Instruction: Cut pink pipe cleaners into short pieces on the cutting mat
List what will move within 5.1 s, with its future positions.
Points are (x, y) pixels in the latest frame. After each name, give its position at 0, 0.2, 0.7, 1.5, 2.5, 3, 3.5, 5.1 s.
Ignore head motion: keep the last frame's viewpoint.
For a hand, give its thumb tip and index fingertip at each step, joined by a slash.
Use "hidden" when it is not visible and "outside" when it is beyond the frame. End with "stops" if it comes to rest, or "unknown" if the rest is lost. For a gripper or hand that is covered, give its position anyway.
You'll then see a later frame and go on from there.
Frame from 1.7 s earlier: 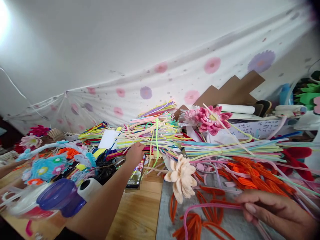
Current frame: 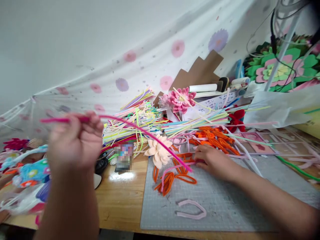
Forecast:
bunch of pink pipe cleaners: (178, 166) (180, 164) (181, 163) (177, 160) (174, 158) (173, 158) (174, 153) (170, 168)
magenta pipe cleaner: (127, 123) (155, 146) (169, 165) (173, 183) (170, 173) (170, 176) (168, 168) (177, 179)
peach pipe cleaner flower: (159, 150) (159, 150) (159, 150) (159, 150) (159, 150) (159, 150) (159, 150) (158, 139)
orange pipe cleaner bundle: (167, 181) (167, 181) (167, 181) (167, 181) (167, 181) (167, 181) (170, 177) (160, 154)
left hand: (87, 126)/(91, 124) (120, 145)/(120, 148) (152, 181)/(149, 176) (160, 177)/(162, 172) unknown
right hand: (198, 163)/(194, 163) (194, 165)/(186, 154) (200, 156)/(197, 161) (199, 159)/(196, 162) (204, 160)/(195, 160) (201, 160)/(193, 162) (200, 155)/(194, 156) (196, 164)/(193, 169)

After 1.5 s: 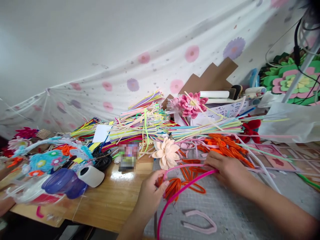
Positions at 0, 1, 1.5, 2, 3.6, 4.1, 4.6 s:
bunch of pink pipe cleaners: (185, 165) (181, 163) (180, 163) (182, 158) (178, 173) (178, 174) (191, 168)
magenta pipe cleaner: (180, 190) (177, 178) (176, 181) (176, 173) (185, 186) (193, 184) (196, 174)
peach pipe cleaner flower: (166, 153) (166, 153) (166, 153) (166, 153) (165, 142) (163, 123) (170, 121)
orange pipe cleaner bundle: (174, 189) (174, 189) (174, 189) (177, 183) (165, 157) stops
right hand: (209, 167)/(206, 170) (214, 169)/(204, 168) (211, 168)/(202, 169) (211, 163)/(204, 163) (206, 172)/(203, 177) (203, 173)/(203, 177) unknown

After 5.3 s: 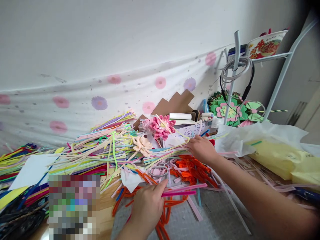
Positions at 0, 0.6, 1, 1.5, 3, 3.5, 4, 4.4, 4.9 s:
bunch of pink pipe cleaners: (180, 189) (191, 160) (191, 162) stops
magenta pipe cleaner: (173, 194) (186, 163) (186, 165) (186, 166) (184, 165) (156, 177) stops
long pink pipe cleaner: hidden hidden hidden hidden (190, 146) (205, 125) (180, 134) (180, 136) (211, 127)
left hand: (158, 194)/(168, 180) (178, 162)/(182, 152) (178, 163)/(183, 157) stops
right hand: (191, 148)/(189, 149) (194, 145)/(193, 143) (193, 147)/(192, 147) (192, 152)/(191, 153) (211, 143)/(210, 146) (206, 137)/(207, 139) (194, 147)/(195, 145) (193, 149)/(195, 148) (226, 134)/(224, 137)

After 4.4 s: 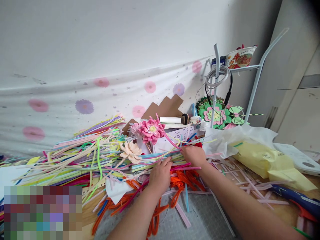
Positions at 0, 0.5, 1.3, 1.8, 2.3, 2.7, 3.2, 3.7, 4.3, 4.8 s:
bunch of pink pipe cleaners: (179, 167) (178, 167) (149, 215) outside outside outside outside (172, 177) (165, 191) (149, 221)
magenta pipe cleaner: (144, 185) (145, 184) (78, 234) (108, 214) (119, 227) (129, 221) (137, 224) (117, 221) (119, 216) (119, 216)
long pink pipe cleaner: (170, 140) (198, 130) (168, 221) outside outside hidden hidden hidden hidden hidden
left hand: (167, 169)/(173, 163) (167, 170)/(173, 163) (133, 214)/(140, 211) (119, 221)/(115, 237) (131, 235)/outside (140, 223)/(148, 236) (148, 230)/outside (131, 180)/(128, 161) (152, 216)/(150, 237) (138, 235)/(156, 237)
right hand: (182, 153)/(185, 151) (212, 137)/(210, 140) (164, 211)/(165, 221) (145, 228)/(136, 234) (143, 218)/(139, 224) (145, 216)/(142, 223) (142, 210)/(145, 224) (186, 150)/(188, 159) (171, 168)/(173, 173) (156, 181)/(158, 197)

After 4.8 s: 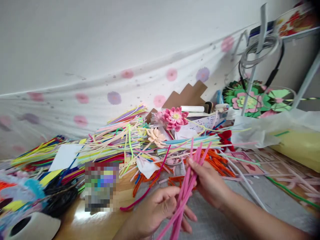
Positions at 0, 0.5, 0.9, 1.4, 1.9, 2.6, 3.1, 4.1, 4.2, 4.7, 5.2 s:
bunch of pink pipe cleaners: (186, 188) (182, 187) (185, 190) (188, 194) (187, 196) (180, 191) (181, 193) (205, 151) (204, 170) outside outside
orange pipe cleaner loops: (184, 211) (184, 211) (184, 211) (184, 211) (184, 211) (184, 211) (184, 211) (181, 187) (182, 180) (180, 176) (180, 176)
left hand: (180, 195)/(192, 202) (183, 185)/(184, 200) (186, 188)/(191, 203) (187, 191)/(191, 207) (187, 191)/(193, 210) (181, 185)/(185, 202) (183, 185)/(185, 201) outside (203, 218)/(211, 217) (204, 202)/(210, 206) outside
right hand: (190, 158)/(190, 172) (192, 157)/(194, 171) (185, 169)/(178, 180) (185, 169)/(189, 180) (181, 174)/(188, 191) (185, 168)/(186, 181) (182, 173)/(186, 183) (268, 133)/(280, 143) (274, 149)/(278, 157) (245, 200)/(245, 211) (234, 209)/(240, 222)

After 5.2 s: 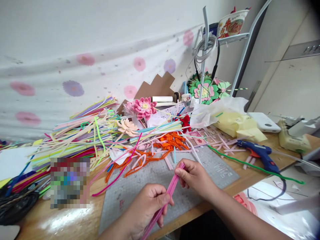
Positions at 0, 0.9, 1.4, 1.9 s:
bunch of pink pipe cleaners: (170, 191) (168, 196) (159, 190) (140, 188)
left hand: (172, 192)/(172, 204) (164, 204)/(165, 220) (154, 197)/(152, 211) (138, 191)/(140, 204)
right hand: (172, 170)/(178, 177) (176, 174)/(171, 171) (167, 163)/(167, 171) (138, 148)/(138, 145)

